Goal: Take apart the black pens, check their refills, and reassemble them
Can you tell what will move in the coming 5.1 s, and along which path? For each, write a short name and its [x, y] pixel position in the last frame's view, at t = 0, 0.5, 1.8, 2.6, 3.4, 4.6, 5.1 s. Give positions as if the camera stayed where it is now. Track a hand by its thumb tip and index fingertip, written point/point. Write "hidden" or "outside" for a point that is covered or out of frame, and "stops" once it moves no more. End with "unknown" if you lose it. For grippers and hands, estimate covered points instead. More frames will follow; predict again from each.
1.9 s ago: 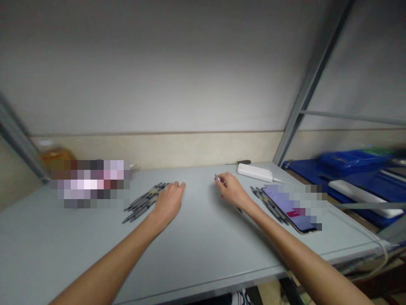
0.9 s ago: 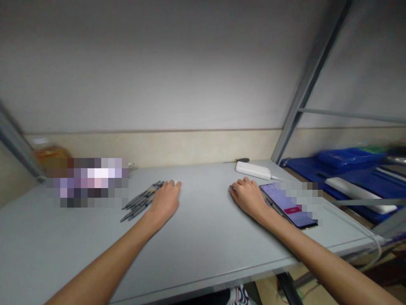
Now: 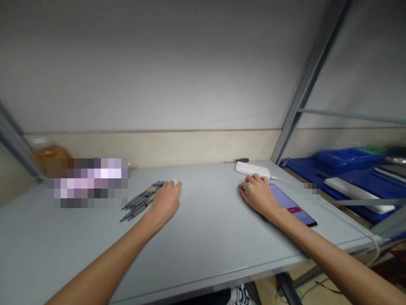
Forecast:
black pen: [244, 190] [258, 207] [266, 209] hidden hidden hidden hidden
black pen: hidden hidden hidden [198, 190] [203, 196] stops
left hand: [171, 194]/[178, 189] [170, 195]/[178, 190] [171, 194]/[178, 191] [193, 193]/[196, 190] [196, 193]/[197, 196] [201, 196]/[202, 198] [200, 193]/[200, 203]
right hand: [242, 188]/[244, 189] [246, 189]/[248, 190] [253, 196]/[246, 196] [205, 190]/[207, 196] [203, 201]/[207, 209] [214, 195]/[214, 196] [213, 194]/[213, 195]

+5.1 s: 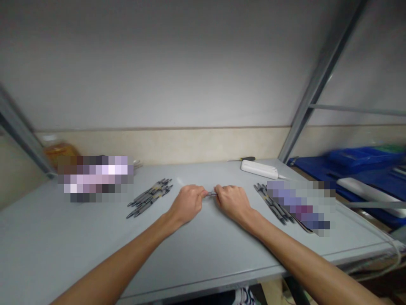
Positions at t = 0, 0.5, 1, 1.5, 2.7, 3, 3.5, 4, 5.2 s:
black pen: [211, 194] [205, 192] [207, 189] [207, 188] [206, 184] [205, 183] [205, 182] [203, 178] [203, 176]
left hand: [205, 192]/[205, 202] [200, 190]/[200, 196] [197, 188]/[199, 193] [196, 186]/[198, 190] [194, 181]/[193, 193] [193, 180]/[191, 193] [191, 178]/[190, 191] [188, 175]/[186, 188] [187, 174]/[185, 187]
right hand: [218, 193]/[218, 194] [211, 194]/[211, 194] [214, 189]/[216, 195] [215, 188]/[217, 193] [219, 186]/[218, 185] [217, 187]/[218, 177] [218, 184]/[219, 179] [224, 177]/[224, 172] [227, 175]/[226, 172]

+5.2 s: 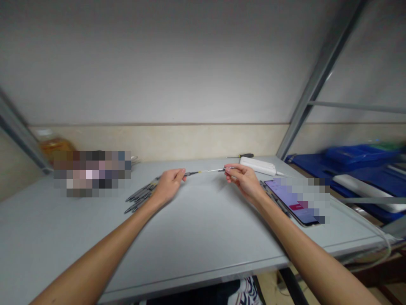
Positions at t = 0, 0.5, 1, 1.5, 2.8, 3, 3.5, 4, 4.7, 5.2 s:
black pen: [202, 172] [202, 171] [206, 177] [207, 178] [207, 182] stops
left hand: [185, 170]/[184, 182] [186, 170]/[185, 182] [191, 174]/[191, 187] [194, 176]/[194, 188] [196, 181]/[200, 181] [196, 182]/[200, 183] [195, 180]/[200, 181] [196, 183]/[202, 183] [196, 185]/[200, 186] [195, 183]/[202, 184]
right hand: [225, 170]/[225, 168] [226, 170]/[225, 167] [220, 176]/[219, 172] [218, 178]/[216, 174] [215, 182]/[214, 181] [215, 182]/[217, 188] [216, 179]/[218, 189] [217, 178]/[214, 176] [213, 183]/[215, 188] [213, 183]/[214, 193]

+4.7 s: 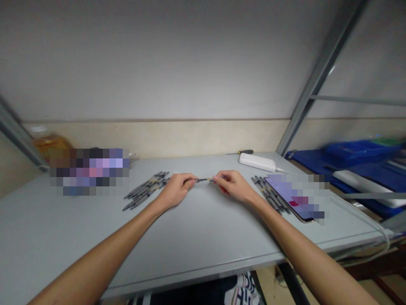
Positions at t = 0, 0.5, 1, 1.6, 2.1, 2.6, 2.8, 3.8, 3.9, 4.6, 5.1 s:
black pen: [204, 180] [205, 179] [207, 178] [212, 179] [218, 177] [217, 178] [220, 177] [227, 180] [227, 179] [226, 172] [221, 178]
left hand: [194, 181]/[199, 183] [194, 179]/[200, 180] [195, 180]/[202, 179] [206, 187]/[203, 189] [214, 196]/[209, 198] [217, 197]/[211, 195] [213, 189]/[210, 186] [177, 180]/[178, 177] [176, 180]/[177, 176] [170, 181]/[175, 176] [170, 179]/[175, 177]
right hand: [212, 179]/[214, 184] [212, 179]/[213, 189] [215, 175]/[213, 186] [217, 170]/[220, 181] [217, 168]/[212, 174] [218, 163]/[212, 170] [228, 150]/[221, 162] [229, 151]/[234, 161] [230, 149]/[234, 161] [227, 149]/[228, 161] [221, 179]/[220, 183]

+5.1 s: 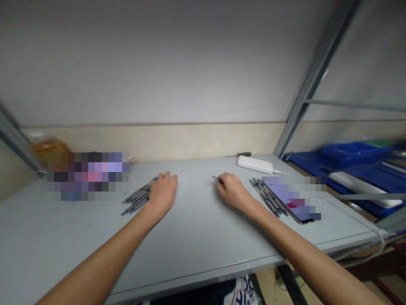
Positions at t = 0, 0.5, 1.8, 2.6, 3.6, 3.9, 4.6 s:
black pen: [219, 181] [241, 182] hidden [258, 198] [258, 198] [258, 198] hidden
left hand: [169, 183]/[173, 181] [168, 185]/[175, 183] [173, 188]/[180, 185] [198, 187]/[198, 187] [200, 191]/[197, 192] [201, 186]/[199, 191] [191, 176]/[192, 177]
right hand: [220, 182]/[218, 187] [241, 183]/[244, 183] [239, 186]/[240, 183] [206, 192]/[206, 190] [208, 189]/[206, 189] [209, 185]/[210, 187] [209, 179]/[210, 177]

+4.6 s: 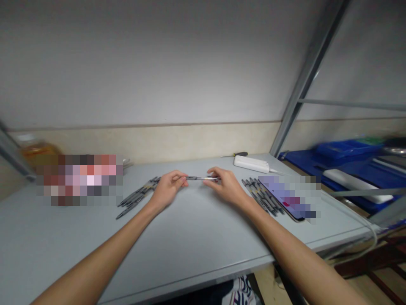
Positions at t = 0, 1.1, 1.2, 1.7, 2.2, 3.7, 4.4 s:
black pen: [200, 179] [198, 173] [198, 173] [194, 171] [188, 170] [198, 174] [198, 175]
left hand: [187, 178]/[188, 179] [182, 171]/[180, 184] [180, 170]/[178, 186] [175, 167]/[170, 185] [172, 166]/[167, 183] [180, 170]/[178, 185] [184, 175]/[183, 178]
right hand: [206, 180]/[207, 178] [212, 174]/[212, 171] [212, 175]/[212, 171] [215, 171]/[214, 167] [221, 166]/[221, 162] [210, 174]/[211, 174] [210, 172]/[212, 183]

